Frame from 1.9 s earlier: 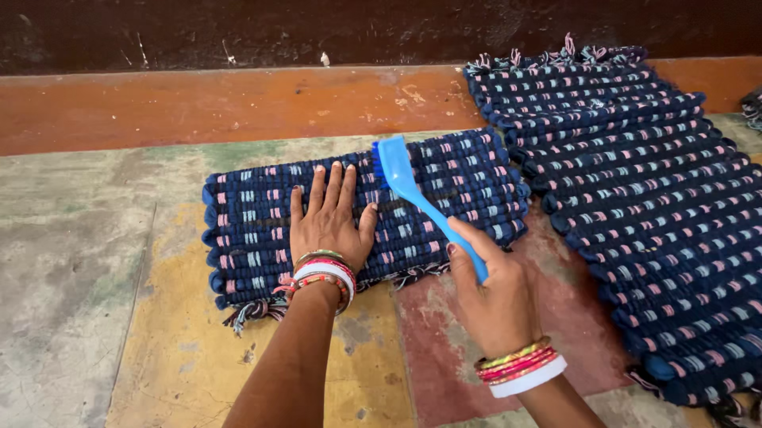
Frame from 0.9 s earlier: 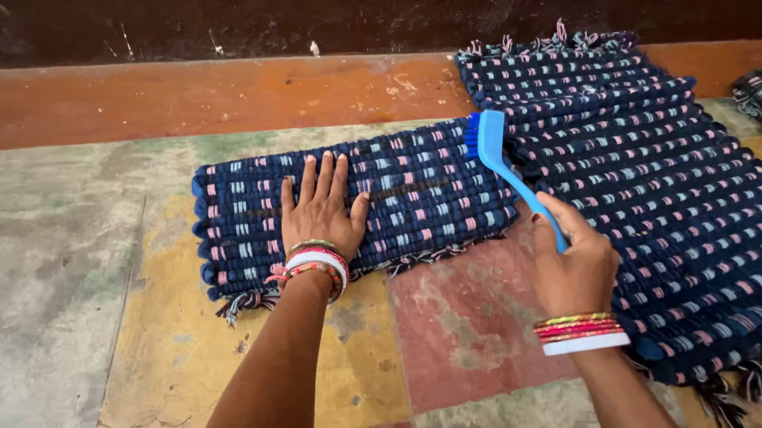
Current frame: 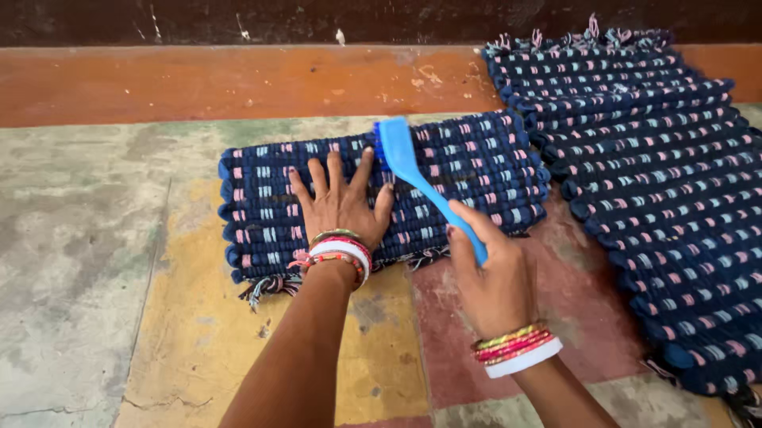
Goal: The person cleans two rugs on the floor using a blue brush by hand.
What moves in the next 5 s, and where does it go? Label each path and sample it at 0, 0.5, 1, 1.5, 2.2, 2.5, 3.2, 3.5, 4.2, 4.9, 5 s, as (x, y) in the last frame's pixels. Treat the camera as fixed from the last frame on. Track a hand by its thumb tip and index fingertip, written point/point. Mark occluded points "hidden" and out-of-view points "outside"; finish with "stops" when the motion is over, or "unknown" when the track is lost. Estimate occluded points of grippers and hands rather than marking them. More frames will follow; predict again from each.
blue plastic scrub brush: (425, 188) (419, 178) (498, 167) (517, 176) (517, 173) (424, 202) (456, 208) (511, 194) (496, 194) (458, 185) (431, 199)
left hand: (387, 190)/(362, 150) (348, 183)/(326, 145) (349, 184)/(326, 146) (372, 199)/(346, 154) (370, 171)/(352, 139) (376, 176)/(351, 138) (369, 177)/(352, 141) stops
right hand: (459, 231)/(460, 203) (461, 227)/(462, 202) (523, 210)/(529, 188) (541, 218)/(544, 195) (544, 213)/(547, 192) (462, 253)/(461, 222) (492, 259)/(490, 232) (544, 246)/(547, 220) (532, 248)/(532, 220) (499, 242)/(502, 212) (471, 244)/(473, 215)

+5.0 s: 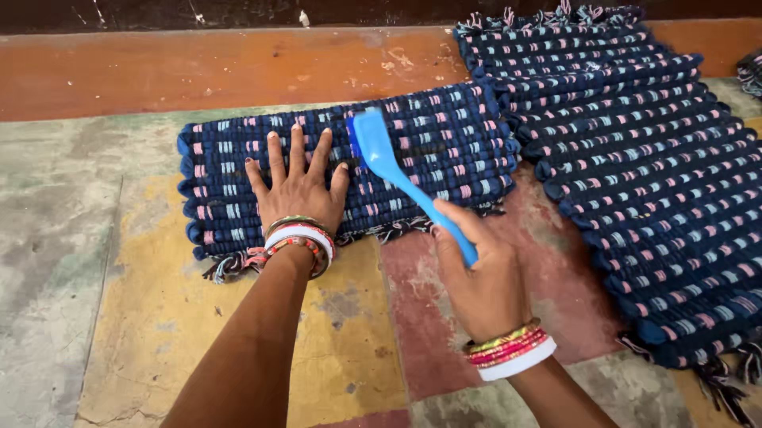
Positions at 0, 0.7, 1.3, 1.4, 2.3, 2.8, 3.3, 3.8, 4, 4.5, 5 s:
blue plastic scrub brush: (405, 184) (412, 171) (400, 156) (413, 152) (491, 143) (449, 146) (389, 148) (467, 130) (386, 154) (440, 136) (479, 141)
left hand: (343, 166)/(325, 129) (344, 167)/(326, 129) (346, 155)/(321, 141) (351, 156)/(320, 140) (353, 158)/(321, 117) (350, 160)/(318, 118) (349, 160)/(316, 117) (348, 157)/(317, 114) (347, 157)/(315, 113) (348, 166)/(294, 122) (336, 174)/(290, 117)
right hand: (447, 230)/(448, 200) (441, 216)/(440, 186) (438, 195)/(440, 169) (443, 197)/(442, 172) (515, 184)/(514, 165) (479, 186)/(479, 163) (431, 192)/(431, 166) (492, 178)/(498, 155) (427, 195)/(425, 167) (470, 182)/(475, 157) (500, 175)/(503, 156)

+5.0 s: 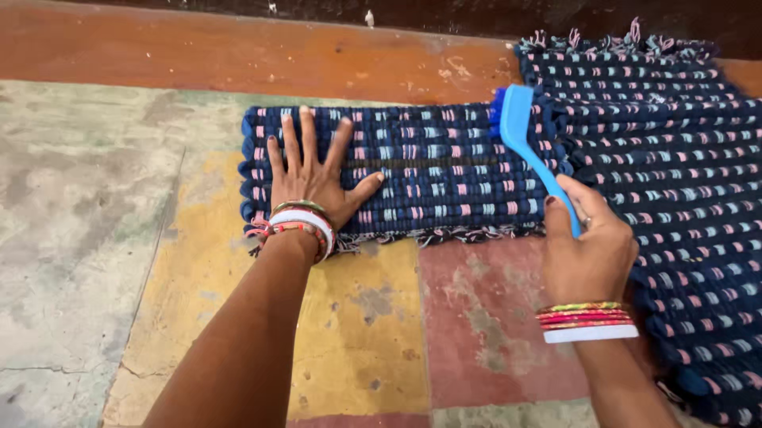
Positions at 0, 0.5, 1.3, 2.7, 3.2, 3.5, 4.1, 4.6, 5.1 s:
blue plastic scrub brush: (535, 160) (465, 168) (517, 167) (474, 151) (521, 165) (429, 168) (495, 160) (454, 167) (418, 178)
left hand: (382, 177)/(345, 116) (383, 178)/(326, 120) (383, 179)/(326, 122) (374, 174)/(326, 123) (379, 172)/(332, 122) (372, 171)/(338, 125) (368, 170)/(355, 131) (461, 189)/(450, 206) (430, 191)/(433, 206)
right hand: (553, 198)/(559, 179) (495, 209)/(498, 187) (536, 204)/(542, 184) (497, 194)/(499, 169) (549, 204)/(555, 184) (469, 215)/(472, 189) (520, 203)/(524, 180) (475, 209)/(469, 177) (498, 166)/(491, 140)

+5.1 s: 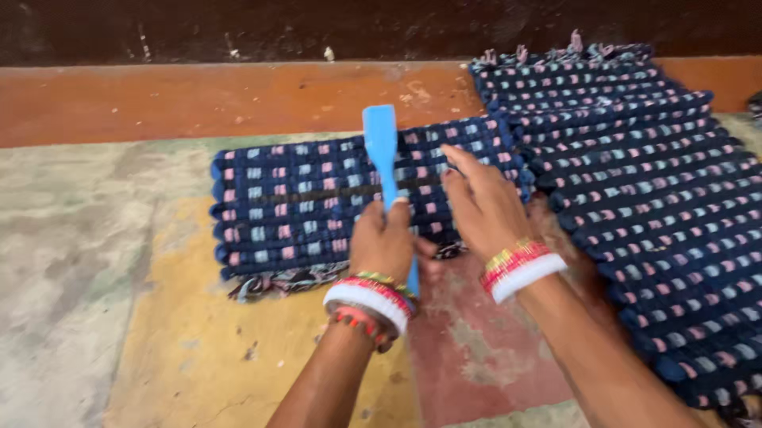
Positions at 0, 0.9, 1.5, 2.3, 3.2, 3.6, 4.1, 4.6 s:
blue plastic scrub brush: (389, 190) (361, 183) (381, 187) (337, 189) (334, 186) (349, 174) (397, 169) (323, 167)
left hand: (402, 202)/(407, 216) (370, 206)/(368, 226) (393, 213)/(388, 231) (346, 216)/(340, 235) (342, 219)/(327, 195) (352, 202)/(336, 185) (394, 198)/(381, 177) (330, 203)/(314, 184)
right hand: (461, 173)/(454, 149) (429, 161)/(432, 138) (430, 162)/(432, 139) (431, 161)/(440, 127) stops

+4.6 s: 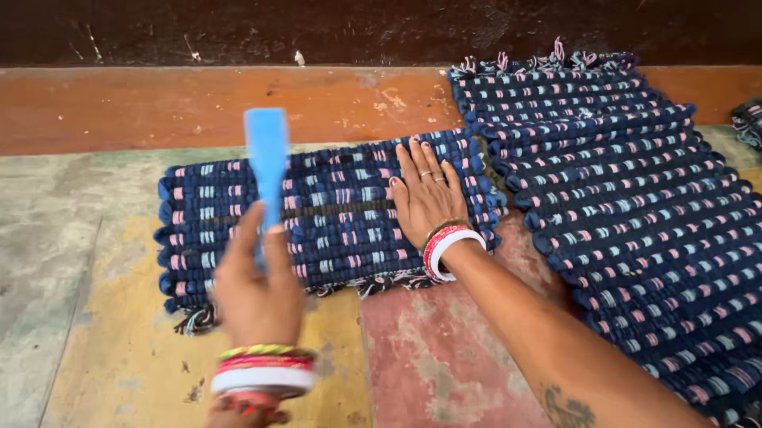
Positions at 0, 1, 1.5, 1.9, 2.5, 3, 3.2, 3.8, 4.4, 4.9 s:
blue plastic scrub brush: (270, 196) (335, 196) (325, 186) (297, 202) (322, 209) (370, 211) (328, 216) (309, 217) (260, 223) (270, 220)
left hand: (277, 236)/(261, 214) (334, 228)/(326, 204) (318, 219)/(310, 192) (295, 231)/(286, 210) (317, 238)/(308, 216) (365, 255)/(357, 231) (325, 247)/(314, 225) (306, 252)/(295, 230) (260, 258)/(249, 232) (279, 258)/(267, 236)
right hand: (397, 184)/(405, 146) (396, 187)/(404, 147) (396, 185)/(404, 147) (396, 185)/(404, 148) (397, 186)/(404, 149) (399, 183)/(404, 149) (399, 185)/(404, 148) (397, 187)/(403, 151) (334, 214)/(326, 169) (360, 212)/(344, 166)

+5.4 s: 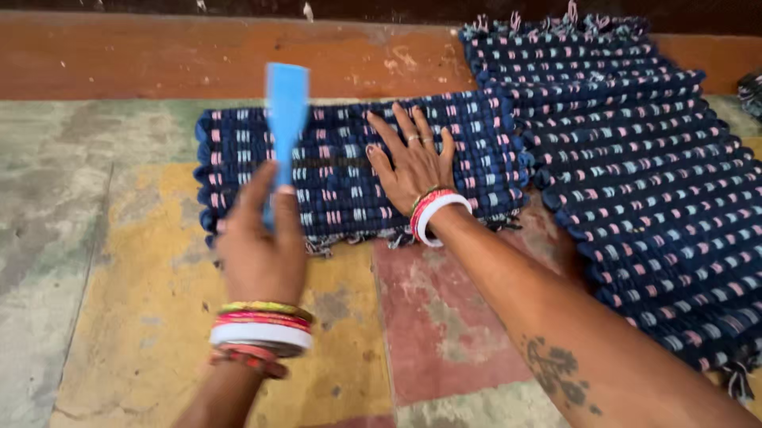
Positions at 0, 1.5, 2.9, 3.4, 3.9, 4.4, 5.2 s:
blue plastic scrub brush: (283, 149) (334, 162) (346, 169) (285, 156) (273, 177) (352, 166) (349, 168)
left hand: (283, 188)/(272, 164) (325, 202)/(318, 179) (338, 201)/(330, 179) (284, 197)/(275, 175) (266, 212)/(261, 191) (346, 201)/(340, 182) (341, 201)/(335, 179)
right hand: (373, 151)/(374, 115) (371, 155)/(371, 119) (371, 155)/(377, 122) (372, 155)/(373, 119) (381, 162)/(379, 121) (414, 156)/(407, 117) (415, 153)/(427, 114)

